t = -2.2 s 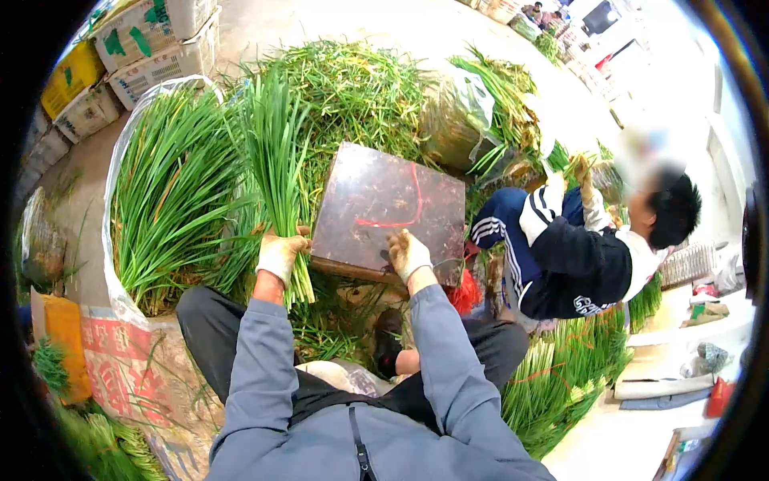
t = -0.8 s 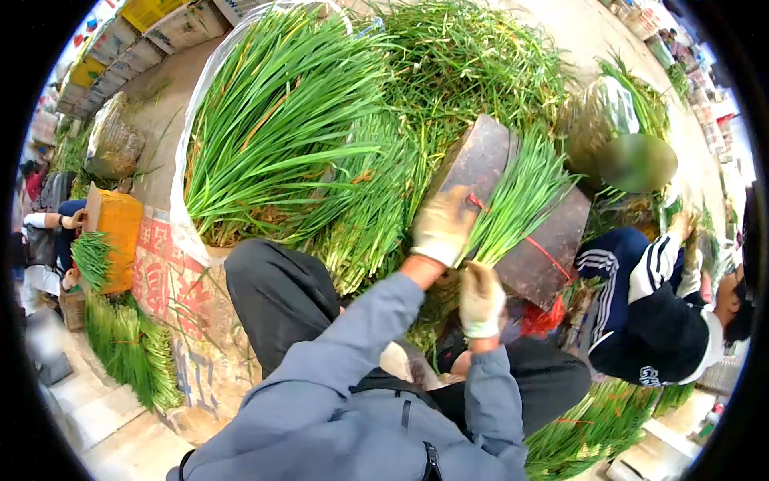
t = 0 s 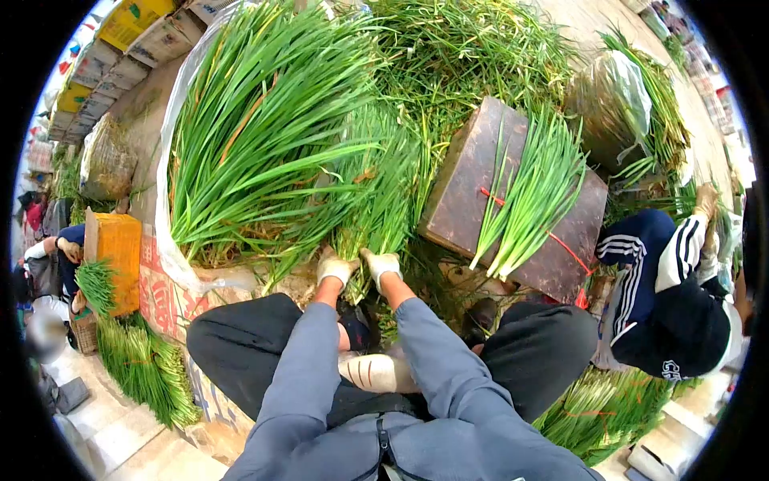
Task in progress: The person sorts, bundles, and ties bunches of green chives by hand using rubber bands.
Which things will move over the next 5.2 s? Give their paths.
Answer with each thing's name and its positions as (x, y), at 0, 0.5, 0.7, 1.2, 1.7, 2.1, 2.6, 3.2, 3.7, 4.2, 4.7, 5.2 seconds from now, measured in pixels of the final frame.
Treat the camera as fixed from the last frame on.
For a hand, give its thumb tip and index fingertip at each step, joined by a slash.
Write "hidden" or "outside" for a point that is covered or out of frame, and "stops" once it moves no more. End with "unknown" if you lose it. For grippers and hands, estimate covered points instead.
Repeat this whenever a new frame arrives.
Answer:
bunch of green chives: (535, 195) (535, 195) (535, 195) (535, 195) (535, 195) (535, 195) (571, 203) (601, 334) stops
bunch of green chives: (375, 198) (393, 236) (386, 270) (365, 408) (617, 247) (501, 130) (225, 252) (221, 303) (208, 252) (226, 261) (221, 280) (200, 256)
left hand: (357, 259)/(328, 246) (342, 253)/(320, 246) (348, 259)/(320, 253) (418, 355)/(419, 315) (547, 328)/(547, 237) (476, 217)/(465, 177) (326, 249)/(302, 206) (269, 213)/(265, 199) (192, 219)/(199, 208) (204, 223)/(215, 213) (188, 255)/(193, 224) (162, 240)/(165, 220)
right hand: (363, 251)/(390, 256) (396, 260)/(397, 263) (395, 283)/(398, 279) (417, 396)/(431, 346) (480, 283)/(542, 198) (445, 252)/(452, 196) (520, 260)/(528, 227) (366, 347)/(391, 327) (411, 335)/(423, 300) (404, 302)/(400, 295) (381, 328)/(352, 302) (440, 325)/(442, 319)

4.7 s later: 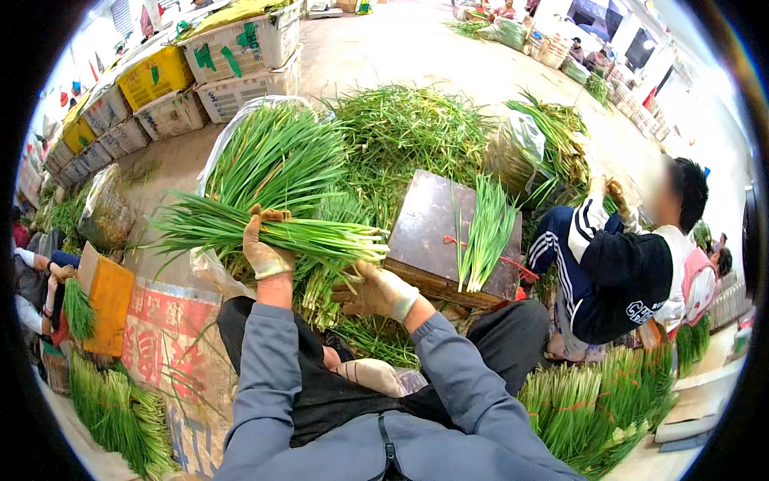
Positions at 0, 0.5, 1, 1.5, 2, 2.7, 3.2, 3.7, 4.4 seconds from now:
bunch of green chives: (272, 232) (251, 230) (246, 231) (249, 238) (277, 234) (276, 227) (264, 240) (252, 241) (251, 245)
left hand: (253, 217)/(256, 206) (227, 216)/(230, 208) (225, 215)/(230, 213) (233, 220)/(240, 219) (249, 216)/(260, 216) (242, 209)/(253, 209) (229, 214)/(242, 200) (219, 217)/(231, 193) (229, 214)/(247, 194)
right hand: (361, 258)/(342, 264) (406, 327)/(407, 327) (379, 214)/(389, 198) (404, 309)/(405, 306) (342, 284)/(364, 239) (423, 283)/(408, 281) (375, 269)/(379, 248) (495, 236)/(478, 242) (425, 289)/(425, 291)

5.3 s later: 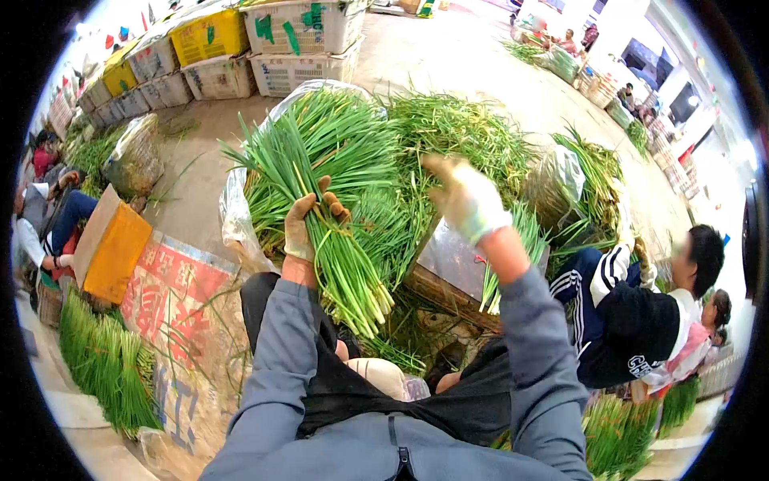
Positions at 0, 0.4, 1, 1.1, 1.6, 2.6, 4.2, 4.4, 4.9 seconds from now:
bunch of green chives: (318, 222) (322, 210) (342, 209) (331, 209) (282, 257) (311, 259) (434, 251) (473, 246) (479, 259)
left hand: (309, 197)/(327, 179) (328, 206)/(337, 189) (357, 232)/(366, 212) (355, 232)/(359, 212) (263, 228)/(279, 219) (321, 247)/(327, 227) (313, 177)/(333, 177) (267, 171)/(286, 165) (442, 292)/(452, 288)
right hand: (429, 195)/(428, 175) (368, 264)/(374, 252) (379, 245)/(377, 239) (389, 243)/(383, 238) (415, 401)/(405, 395) (400, 297)/(399, 287) (441, 320)/(438, 303) (464, 311)/(459, 295) (471, 303)/(462, 291)

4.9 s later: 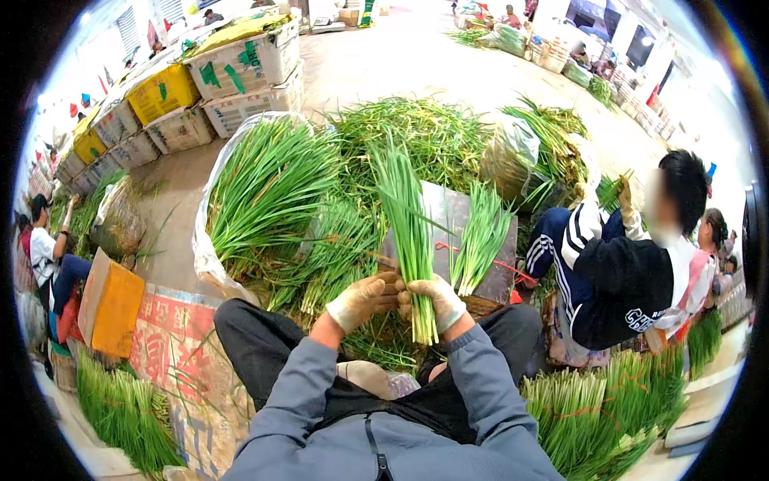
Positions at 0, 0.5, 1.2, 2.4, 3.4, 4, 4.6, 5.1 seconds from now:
bunch of green chives: (411, 240) (360, 260) (347, 266) (361, 235) (320, 245) (331, 249) stops
left hand: (377, 278)/(396, 275) (376, 279)/(381, 257) (359, 266)/(361, 252) (362, 239)/(370, 205) (314, 228)/(322, 222) (317, 226)/(329, 209) (320, 226)/(328, 209) (324, 231)/(331, 211)
right hand: (411, 285)/(404, 275) (404, 273)/(409, 260) (468, 244)/(458, 243) (406, 284)/(411, 267) (503, 277)/(490, 282) (409, 303)/(417, 295) (423, 310)/(428, 298) (399, 306)/(396, 304)

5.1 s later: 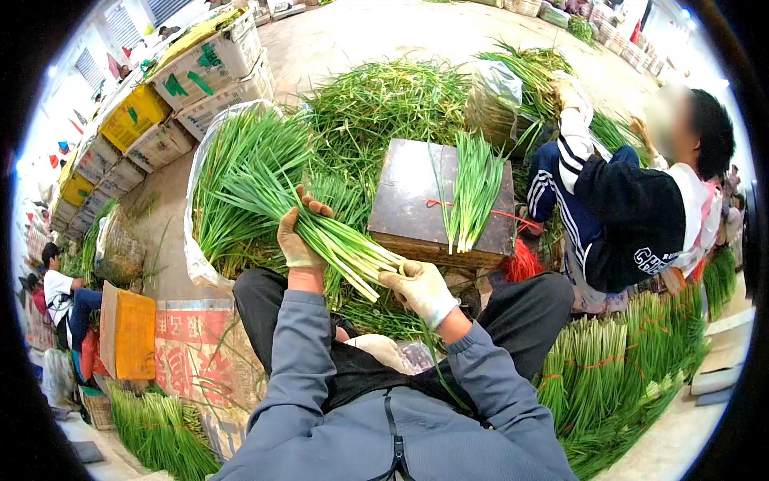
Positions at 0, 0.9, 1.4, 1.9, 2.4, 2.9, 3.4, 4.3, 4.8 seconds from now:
bunch of green chives: (309, 226) (297, 221) (285, 215) (293, 215) (300, 211) (301, 211) (318, 218) (482, 191) (471, 186)
single chive stalk: hidden (531, 239) (539, 307) (492, 394) (492, 394) (492, 394) hidden hidden hidden
left hand: (294, 210)/(299, 188) (282, 204)/(297, 196) (271, 201)/(286, 186) (284, 188)/(311, 165) (293, 192)/(314, 173) (290, 198)/(308, 183) (317, 192)/(339, 168) (394, 221)/(388, 210) (437, 199)/(438, 189)
right hand: (383, 275)/(381, 274) (643, 246)/(635, 231) (658, 269)/(648, 270) (407, 280)/(404, 260) (423, 265)/(418, 261) (633, 266)/(627, 270) (397, 274)/(405, 238) (463, 205)/(479, 204) (455, 213)/(463, 195)

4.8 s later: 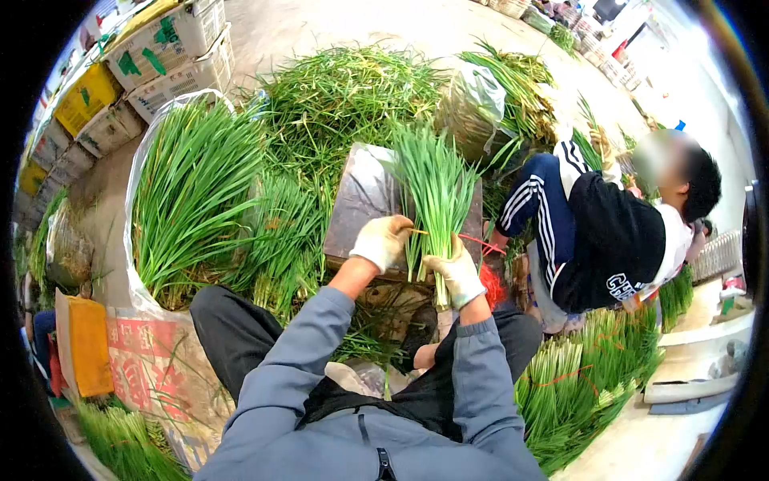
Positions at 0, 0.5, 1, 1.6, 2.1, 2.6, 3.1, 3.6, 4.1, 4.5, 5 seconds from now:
bunch of green chives: (286, 234) (286, 234) (286, 234) (282, 244) (291, 234) (290, 245) (327, 211) (329, 252) (268, 265) (251, 284) (182, 262)
left hand: (407, 233)/(408, 220) (329, 157)/(331, 152) (293, 123)/(270, 91) (280, 295)/(261, 294) (308, 305)/(291, 292) (256, 265)/(263, 269) (292, 278)/(284, 279) (293, 276)/(324, 274) (279, 262)/(284, 249) (251, 279)/(259, 263) (193, 247)/(200, 237)
right hand: (427, 255)/(437, 232) (446, 235)/(457, 215) (425, 235)/(449, 213) (348, 305)/(351, 287) (279, 281)/(288, 288) (297, 293)/(298, 289) (354, 286)/(359, 258) (358, 327)/(364, 291) (335, 362)/(352, 304) (343, 299)/(341, 289) (359, 334)/(372, 311)

